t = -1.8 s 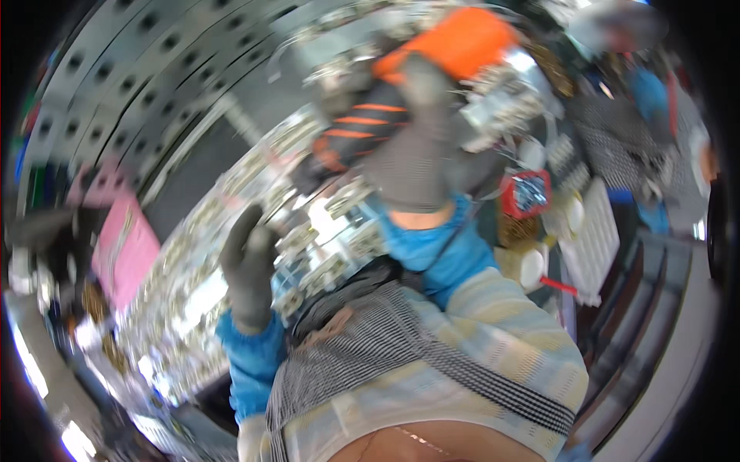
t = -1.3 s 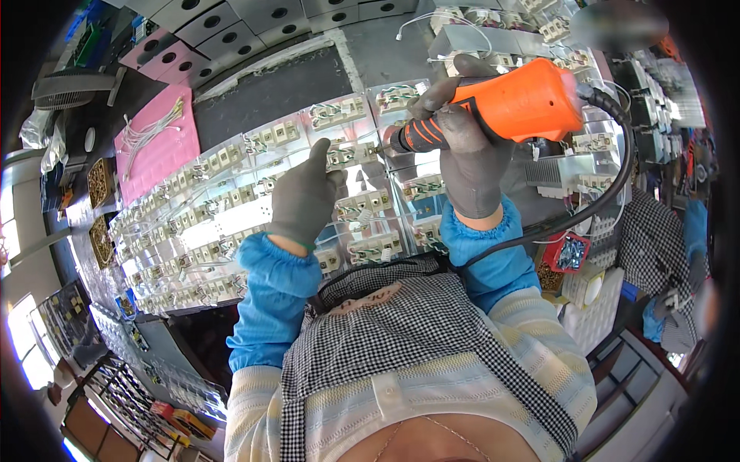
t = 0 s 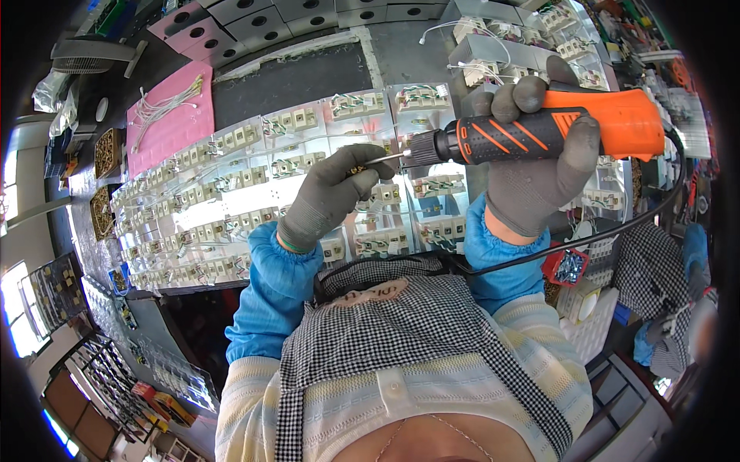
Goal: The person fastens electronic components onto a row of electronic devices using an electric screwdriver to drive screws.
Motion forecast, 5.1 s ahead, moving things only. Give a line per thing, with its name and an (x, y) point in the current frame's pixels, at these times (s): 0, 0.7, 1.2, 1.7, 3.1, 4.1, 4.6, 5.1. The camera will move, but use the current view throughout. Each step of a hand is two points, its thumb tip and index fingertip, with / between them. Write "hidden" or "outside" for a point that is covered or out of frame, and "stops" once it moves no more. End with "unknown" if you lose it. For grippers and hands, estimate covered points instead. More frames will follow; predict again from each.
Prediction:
orange and black electric screwdriver: (543, 134) (460, 78) (298, 124) (278, 111) (282, 86) (267, 99) (297, 71) (306, 97)
handful of brass screws: hidden hidden hidden (272, 233) (244, 201) (257, 201) (270, 191) (269, 205)
left hand: (369, 177)/(380, 154) (324, 184)/(316, 164) (302, 194)/(303, 181) (251, 206)/(262, 184) (237, 179)/(254, 172) (249, 174)/(266, 169) (268, 170)/(286, 161) (264, 188)/(280, 172)
right hand: (587, 131)/(555, 63) (406, 79)/(418, 29) (277, 180)/(271, 113) (267, 169)/(257, 111) (267, 132)/(290, 91) (254, 144)/(273, 107) (278, 124)/(296, 86) (275, 154)/(289, 89)

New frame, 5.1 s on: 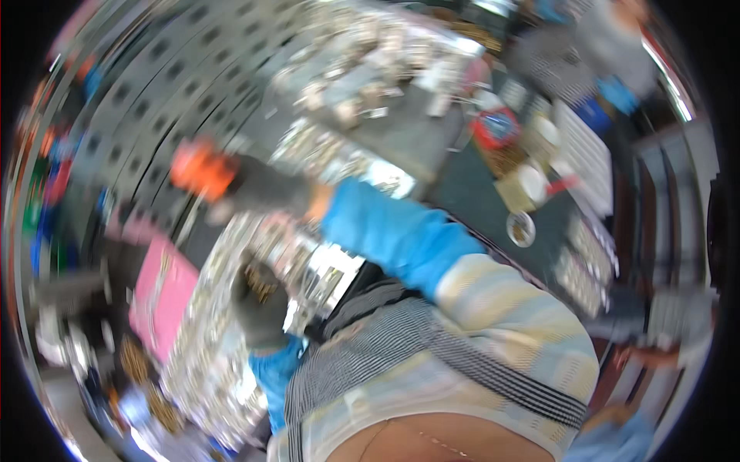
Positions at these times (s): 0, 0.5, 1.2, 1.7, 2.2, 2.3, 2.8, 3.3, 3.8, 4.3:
orange and black electric screwdriver: (210, 176) (295, 128) (273, 131) (262, 132) (237, 140) (241, 138) (320, 82) (374, 112) (367, 115) (335, 45)
handful of brass screws: (259, 281) (266, 289) (271, 287) (283, 293) hidden hidden hidden hidden hidden hidden
left hand: (245, 270)/(249, 256) (244, 279)/(246, 263) (247, 277)/(251, 262) (257, 280)/(262, 267) (246, 279)/(248, 264) (248, 277)/(251, 260) (249, 274)/(256, 260) (282, 254)/(292, 247) (291, 256)/(287, 243) (260, 251)/(257, 241)
right hand: (218, 212)/(201, 180) (273, 158)/(271, 125) (260, 162)/(256, 138) (251, 162)/(249, 143) (241, 174)/(235, 142) (245, 174)/(240, 144) (292, 110)/(273, 85) (355, 122)/(332, 98) (356, 96)/(339, 97) (309, 42)/(301, 33)

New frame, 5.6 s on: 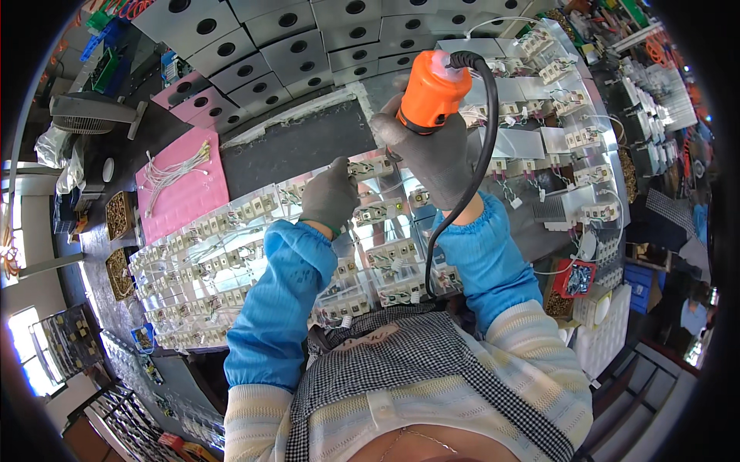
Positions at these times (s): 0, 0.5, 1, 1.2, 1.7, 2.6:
orange and black electric screwdriver: (428, 102) (423, 103) (434, 112) (445, 121) (434, 121) (485, 164)
left hand: (352, 178)/(346, 170) (351, 182)/(344, 165) (350, 191)/(338, 163) (353, 192)/(343, 168) (349, 191)/(341, 170) (370, 201)/(368, 193)
right hand: (380, 125)/(395, 89) (375, 126)/(394, 90) (381, 129)/(402, 90) (387, 135)/(410, 91) (377, 134)/(401, 84) (513, 160)/(500, 85)

